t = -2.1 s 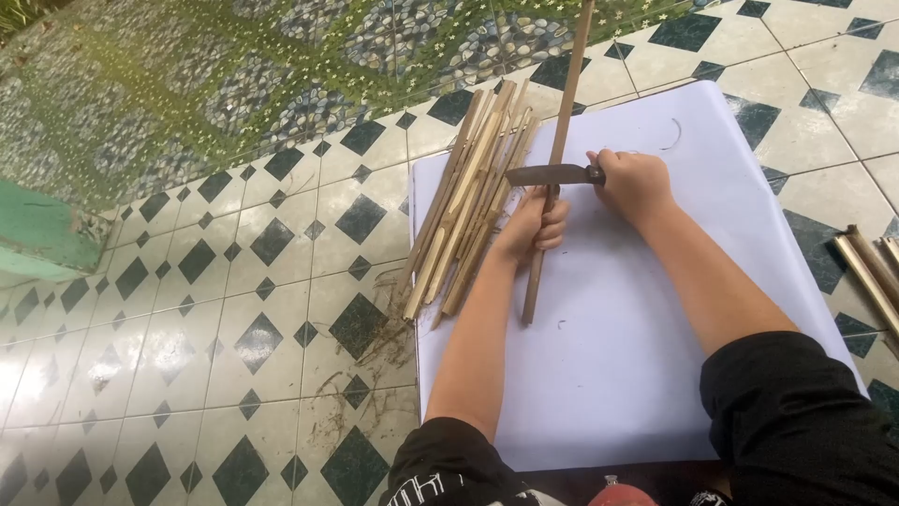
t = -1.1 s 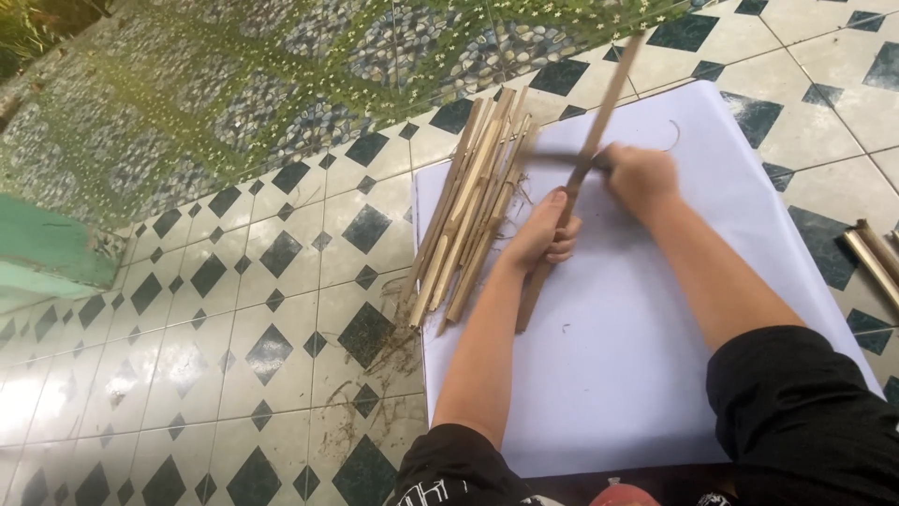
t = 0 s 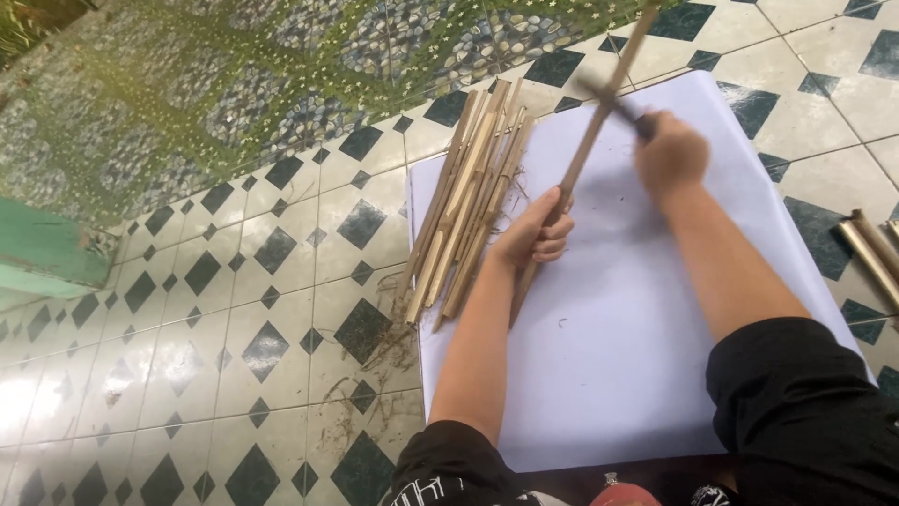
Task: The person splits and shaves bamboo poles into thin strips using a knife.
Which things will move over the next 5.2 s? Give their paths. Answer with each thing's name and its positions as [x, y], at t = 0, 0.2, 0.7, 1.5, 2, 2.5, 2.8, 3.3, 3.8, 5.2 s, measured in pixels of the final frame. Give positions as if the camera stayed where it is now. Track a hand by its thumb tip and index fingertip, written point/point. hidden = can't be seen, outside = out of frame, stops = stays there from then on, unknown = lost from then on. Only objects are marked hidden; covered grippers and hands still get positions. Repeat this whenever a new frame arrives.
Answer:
split bamboo strip: [576, 167] [560, 158] [546, 155] [549, 156] [538, 162] [529, 198] [522, 195] [561, 198] [570, 213] [562, 206]
black-handled knife: [617, 105] [617, 98] [571, 167] [552, 161] [573, 148] [611, 123] [593, 150] [575, 153] [573, 157] [553, 181]
left hand: [552, 185]/[567, 206] [540, 180]/[556, 200] [552, 200]/[536, 203] [561, 194]/[549, 199] [534, 159]/[540, 166] [518, 195]/[539, 212] [508, 190]/[532, 204] [544, 194]/[555, 228] [559, 201]/[559, 240] [590, 237]/[569, 231]
right hand: [644, 136]/[652, 128] [649, 117]/[655, 127] [617, 154]/[617, 157] [594, 155]/[599, 162] [619, 160]/[629, 173] [614, 161]/[615, 156] [599, 170]/[594, 152] [605, 178]/[610, 172] [609, 166]/[618, 182] [589, 187]/[607, 195]

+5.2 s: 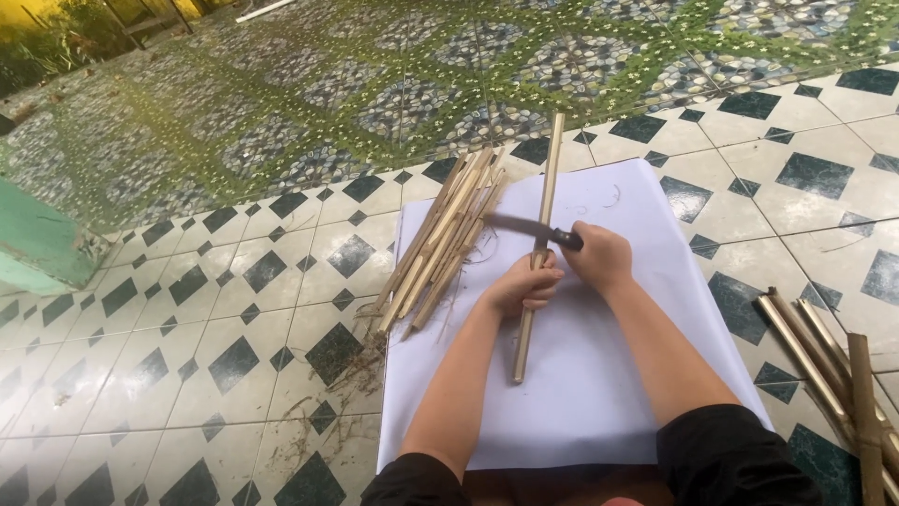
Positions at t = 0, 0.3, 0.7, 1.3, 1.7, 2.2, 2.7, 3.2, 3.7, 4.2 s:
split bamboo strip: [541, 246] [537, 249] [547, 243] [550, 244] [540, 244] [547, 241] [558, 243] [582, 255] [573, 253] [561, 250]
black-handled knife: [535, 229] [530, 242] [542, 230] [551, 219] [525, 240] [538, 228] [553, 217] [593, 184] [583, 193] [563, 208]
left hand: [563, 275]/[545, 268] [559, 274]/[545, 261] [563, 270]/[553, 261] [550, 266]/[556, 263] [545, 261]/[549, 254] [550, 266]/[551, 258] [558, 271]/[560, 263] [579, 290]/[583, 282] [575, 287]/[575, 278] [565, 282]/[565, 273]
right hand: [565, 237]/[579, 246] [564, 244]/[582, 252] [579, 235]/[579, 252] [588, 233]/[589, 239] [564, 242]/[568, 253] [578, 231]/[581, 245] [597, 218]/[597, 239] [632, 204]/[628, 224] [622, 216]/[623, 226] [606, 228]/[605, 232]

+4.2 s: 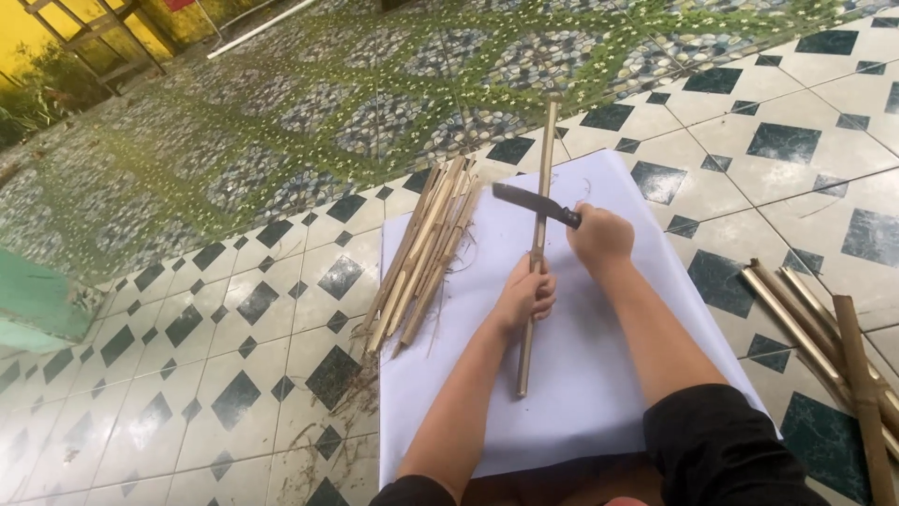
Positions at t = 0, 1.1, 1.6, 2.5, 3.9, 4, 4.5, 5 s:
split bamboo strip: [538, 247] [546, 251] [551, 252] [550, 253] [550, 248] [548, 249] [509, 240] [510, 238]
black-handled knife: [538, 204] [598, 173] [629, 148] [626, 145] [677, 155] [684, 155] [661, 157] [605, 157]
left hand: [546, 279]/[545, 269] [535, 249]/[554, 270] [548, 259]/[558, 272] [555, 268]/[557, 273] [552, 268]/[554, 273] [551, 268]/[554, 272] [516, 249]/[522, 252] [508, 242]/[523, 252]
right hand: [583, 218]/[583, 223] [595, 187]/[594, 196] [588, 186]/[582, 185] [579, 196]/[583, 197] [621, 196]/[635, 190] [625, 196]/[639, 190] [619, 192]/[630, 190] [587, 190]/[582, 203]

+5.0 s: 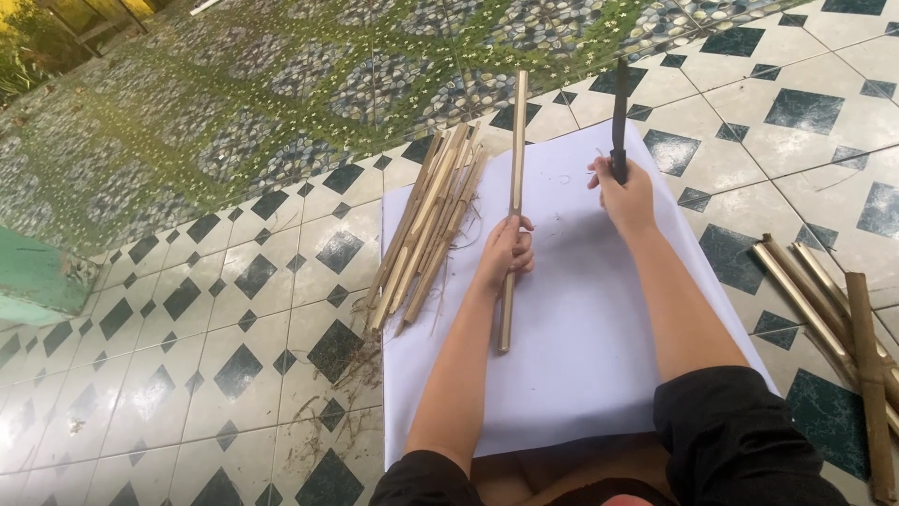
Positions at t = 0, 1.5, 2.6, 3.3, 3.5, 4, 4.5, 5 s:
split bamboo strip: [515, 211] [584, 239] [524, 214] [550, 221] [582, 232] [544, 224] [556, 225] [559, 228]
black-handled knife: [620, 124] [613, 144] [579, 162] [567, 189] [639, 135] [549, 196] [566, 185] [588, 160]
left hand: [514, 215]/[529, 226] [570, 241]/[583, 269] [520, 221]/[546, 227] [541, 230]/[548, 249] [569, 250]/[570, 274] [540, 236]/[545, 250] [551, 242]/[556, 256] [552, 240]/[558, 254]
right hand: [599, 160]/[592, 173] [639, 159]/[636, 179] [597, 177]/[607, 189] [603, 177]/[602, 200] [645, 163]/[642, 175] [580, 205]/[577, 205] [597, 178]/[600, 195] [601, 182]/[609, 186]

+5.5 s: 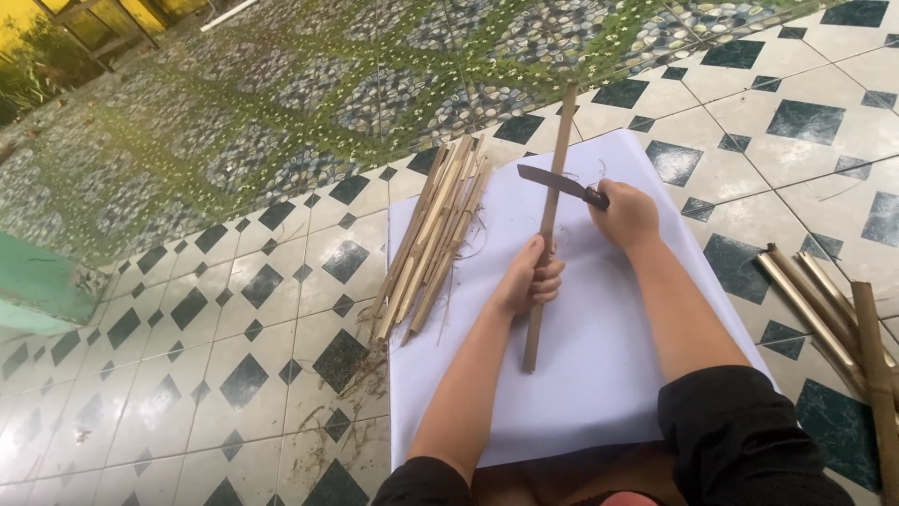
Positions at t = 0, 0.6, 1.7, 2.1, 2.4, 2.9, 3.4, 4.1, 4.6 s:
split bamboo strip: [548, 226] [538, 220] [575, 232] [573, 225] [551, 212] [531, 211] [524, 211] [538, 208] [538, 207]
black-handled knife: [565, 184] [569, 197] [639, 156] [642, 131] [630, 143] [563, 183] [557, 194] [548, 221] [545, 220]
left hand: [537, 234]/[550, 248] [529, 225]/[543, 242] [552, 237]/[565, 269] [552, 239]/[574, 258] [535, 230]/[563, 234] [520, 223]/[543, 234] [520, 217]/[531, 228] [529, 222]/[547, 238] [530, 223]/[543, 240]
right hand: [598, 200]/[603, 198] [594, 193]/[598, 195] [625, 171]/[631, 178] [634, 169]/[649, 157] [628, 163]/[638, 153] [587, 202]/[597, 191] [583, 204]/[590, 200] [575, 215]/[580, 220] [573, 206]/[584, 226]

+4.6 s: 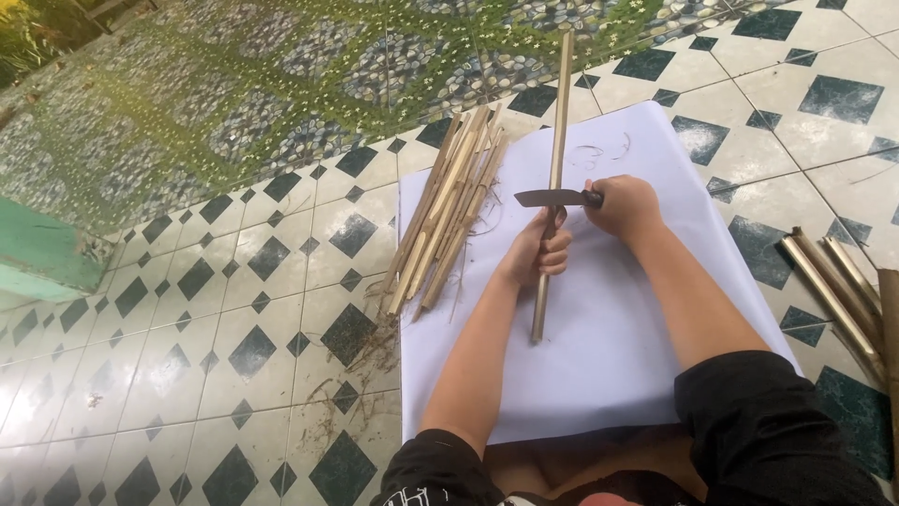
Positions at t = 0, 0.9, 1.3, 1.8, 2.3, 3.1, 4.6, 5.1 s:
split bamboo strip: [555, 184] [578, 197] [558, 191] [563, 197] [568, 194] [575, 192] [555, 182] [557, 184]
black-handled knife: [560, 198] [583, 163] [564, 195] [562, 189] [568, 180] [581, 165] [629, 114] [631, 112]
left hand: [545, 200]/[558, 219] [568, 209]/[580, 228] [553, 204]/[563, 223] [557, 206]/[565, 225] [563, 205]/[575, 221] [568, 207]/[584, 224] [545, 203]/[568, 214] [547, 203]/[572, 214]
right hand: [591, 185]/[600, 205] [614, 169]/[618, 178] [597, 193]/[600, 201] [591, 201]/[588, 190] [598, 178]/[602, 190] [607, 165]/[611, 187] [628, 145]/[637, 150] [631, 141]/[638, 149]

